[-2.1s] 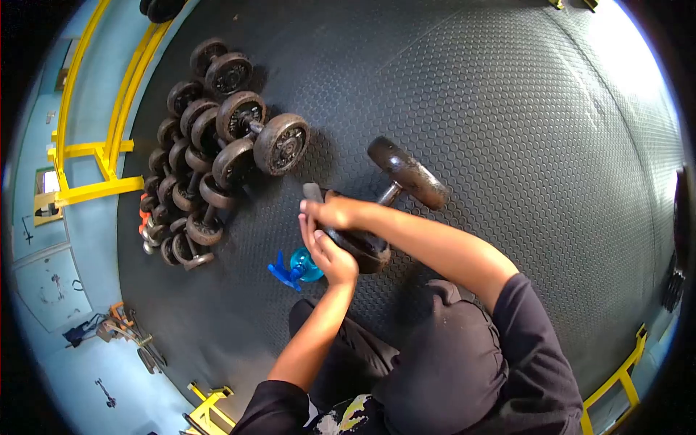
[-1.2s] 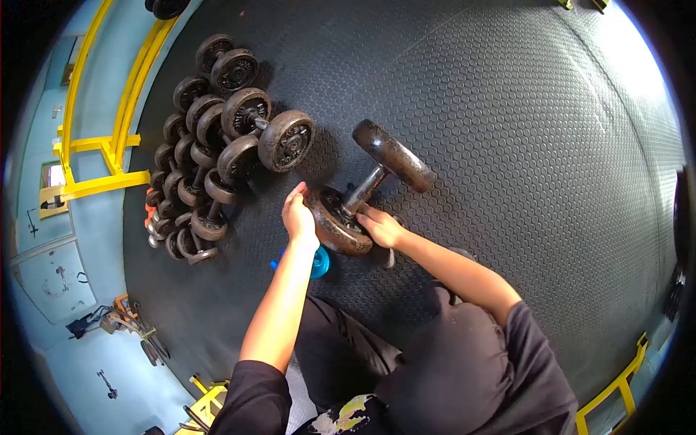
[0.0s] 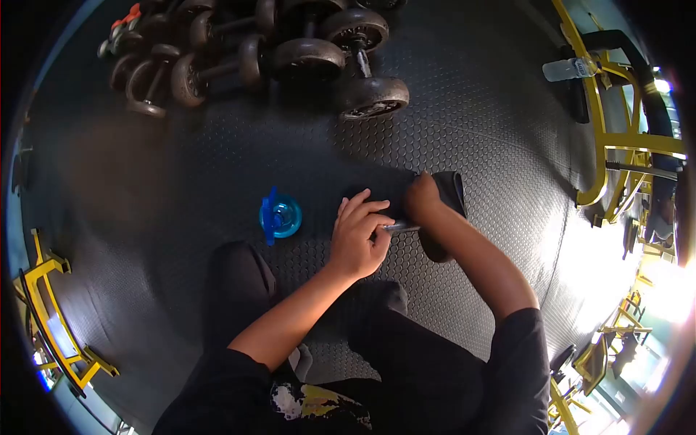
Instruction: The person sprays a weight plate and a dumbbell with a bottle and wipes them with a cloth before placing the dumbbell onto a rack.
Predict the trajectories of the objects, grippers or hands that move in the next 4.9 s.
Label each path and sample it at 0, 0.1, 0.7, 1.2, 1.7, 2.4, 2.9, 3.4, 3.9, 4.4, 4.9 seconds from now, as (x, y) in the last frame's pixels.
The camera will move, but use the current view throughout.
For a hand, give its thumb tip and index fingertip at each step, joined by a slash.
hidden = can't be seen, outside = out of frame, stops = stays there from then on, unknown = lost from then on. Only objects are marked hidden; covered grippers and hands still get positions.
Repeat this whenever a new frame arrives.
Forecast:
large black dumbbell: (400, 226) (400, 224) (404, 205) (409, 202) (412, 203) (416, 205) (409, 207) (410, 205) (407, 202) (407, 202) (400, 205)
gray cleaning cloth: (446, 191) (446, 191) (447, 226) (435, 236) (391, 255) (378, 186) (412, 197) (368, 258) (320, 235) stops
left hand: (379, 228)/(386, 225) (380, 225)/(387, 222) (376, 167)/(379, 163) (374, 162)/(374, 159) (371, 165)/(374, 160) (371, 170)/(377, 163) (374, 171)/(378, 164) (364, 161)/(369, 158) (324, 267)/(326, 248) (316, 406)/(315, 370) (299, 271)/(301, 255)
right hand: (404, 208)/(410, 200) (406, 205)/(412, 201) (425, 249)/(426, 221) (411, 245)/(408, 225) (410, 245)/(415, 211) (383, 215)/(381, 196) (389, 214)/(386, 200) (375, 286)/(378, 242) (305, 256)/(311, 232) (458, 339)/(460, 294) (382, 218)/(378, 194)

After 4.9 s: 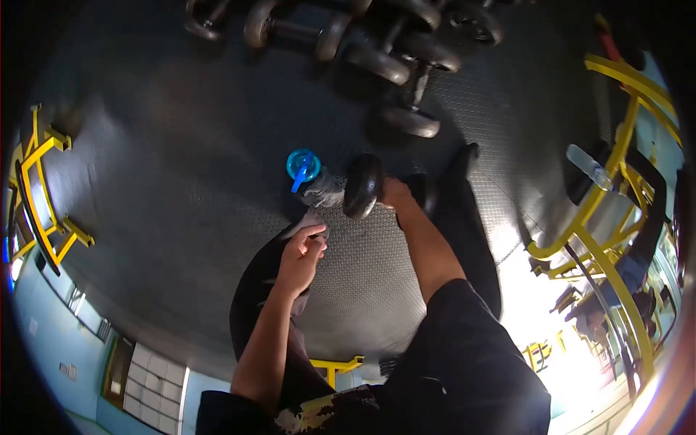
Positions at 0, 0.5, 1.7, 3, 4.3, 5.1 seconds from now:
large black dumbbell: (389, 192) (406, 200) (654, 118) hidden hidden hidden
left hand: (322, 241)/(324, 228) (361, 247)/(360, 240) unknown
right hand: (374, 199)/(379, 178) (391, 204)/(392, 196) (658, 107)/(652, 101) unknown

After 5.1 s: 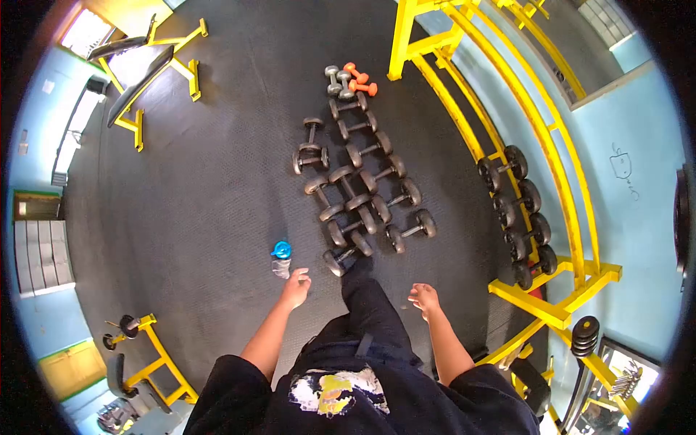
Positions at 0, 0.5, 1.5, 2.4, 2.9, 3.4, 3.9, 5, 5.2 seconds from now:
black dumbbell with lettered plates: (396, 200) (396, 200) (396, 203) (407, 208) (411, 191) (393, 203) (394, 200) (385, 196) (362, 200)
left hand: (308, 282)/(306, 271) (274, 256)/(274, 246) (326, 269)/(324, 261) (325, 268)/(323, 261) (335, 265)/(336, 258) (329, 265)/(329, 258) (331, 265)/(333, 257) (304, 270)/(305, 262) (286, 264)/(288, 256)
right hand: (415, 285)/(412, 286) (376, 260)/(374, 261) (397, 193)/(396, 197) (397, 202)/(401, 207) (420, 209)/(416, 198) (393, 209)/(395, 202) (395, 184)/(401, 188) (390, 191)/(390, 197) (367, 198)/(375, 203)

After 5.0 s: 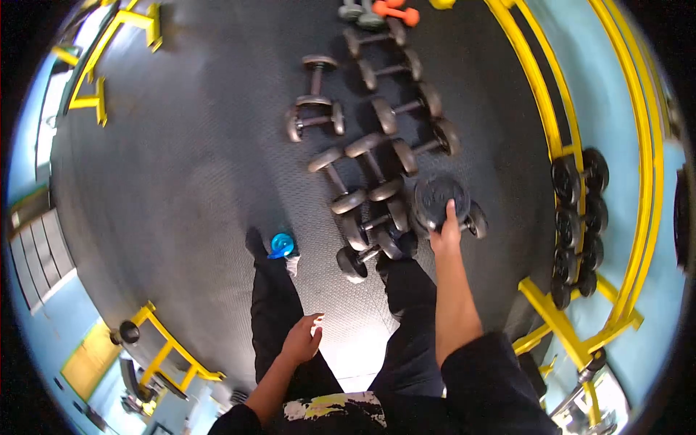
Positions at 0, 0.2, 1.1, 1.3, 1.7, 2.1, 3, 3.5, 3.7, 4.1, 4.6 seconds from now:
black dumbbell with lettered plates: (440, 204) (411, 224) (247, 208) (245, 203) (265, 214) (263, 224) stops
gray cleaning cloth: (293, 262) (293, 262) (293, 262) (293, 262) (293, 262) (293, 262) (293, 262) (290, 262) (295, 258) (298, 278) (275, 259)
blue spray bottle: (281, 246) (281, 246) (281, 246) (281, 246) (281, 246) (281, 246) (281, 246) (282, 253) (259, 261) (204, 247) (211, 231)
left hand: (320, 330)/(320, 316) (293, 325)/(294, 311) (205, 260)/(204, 248) (201, 253)/(202, 240) (208, 260)/(211, 249) (209, 261)/(214, 249) (243, 259)/(256, 252) (281, 261)/(291, 254) (257, 267)/(268, 268) (209, 258)/(218, 257) (219, 241)/(225, 237)
right hand: (450, 202)/(445, 201) (421, 225)/(428, 223) (244, 208)/(264, 205) (244, 200)/(262, 196) (280, 218)/(282, 215) (274, 242)/(274, 231) (277, 276)/(285, 279) (289, 273)/(301, 275) (300, 265)/(304, 268) (299, 300)/(299, 296) (268, 266)/(281, 262)

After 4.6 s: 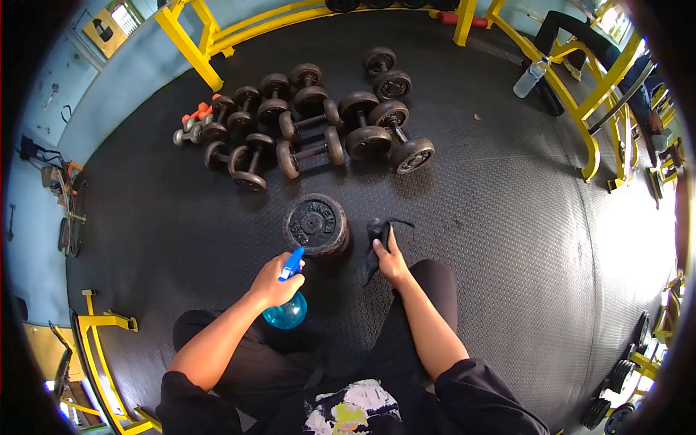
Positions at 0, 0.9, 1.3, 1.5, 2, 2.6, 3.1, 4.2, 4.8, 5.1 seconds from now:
black dumbbell with lettered plates: (316, 226) (316, 226) (316, 226) (316, 226) (316, 226) (316, 226) (319, 225) (318, 225) (320, 225) (301, 226)
gray cleaning cloth: (377, 241) (381, 245) (384, 245) (383, 249) (400, 251) (371, 246) (339, 279) (307, 213) (318, 223) (310, 214)
blue spray bottle: (286, 298) (289, 302) (282, 274) (277, 257) (284, 259) stops
left hand: (295, 277)/(297, 267) (302, 281)/(298, 277) (289, 265)/(272, 245) (280, 246)/(255, 225) (293, 265)/(276, 242) (286, 268)/(259, 235) (286, 223)/(278, 209) (279, 211)/(299, 203) (282, 209)/(300, 202) (267, 201)/(279, 193)
right hand: (376, 240)/(382, 229) (401, 231)/(385, 233) (406, 230)/(386, 228) (413, 232)/(390, 229) (433, 236)/(402, 229) (384, 246)/(372, 246) (364, 283)/(346, 263) (280, 233)/(302, 196) (308, 269)/(307, 242) (283, 242)/(279, 218)

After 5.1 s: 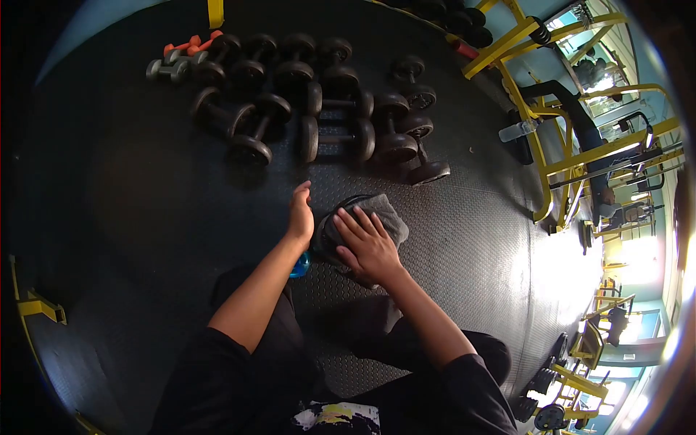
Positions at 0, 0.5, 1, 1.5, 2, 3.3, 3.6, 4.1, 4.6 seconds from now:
black dumbbell with lettered plates: (353, 232) (356, 232) (355, 234) (346, 231) (339, 231) (370, 234) (375, 235) (426, 231) (418, 233)
gray cleaning cloth: (376, 223) (391, 235) (365, 207) (363, 223) (360, 214) (334, 252) (407, 281) (432, 263) (473, 223)
left hand: (306, 190)/(313, 181) (293, 191)/(300, 183) (296, 195)/(301, 186) (287, 191)/(291, 183) (283, 191)/(290, 184) (319, 217)/(325, 217) (335, 240)/(337, 235) (391, 234)/(381, 225) (446, 249)/(437, 236)
right hand: (340, 250)/(338, 219) (388, 234)/(403, 228) (340, 190)/(349, 197) (322, 249)/(326, 238) (332, 257)/(322, 236) (351, 242)/(342, 242) (417, 280)/(415, 284) (442, 276)/(442, 272) (477, 235)/(474, 238)

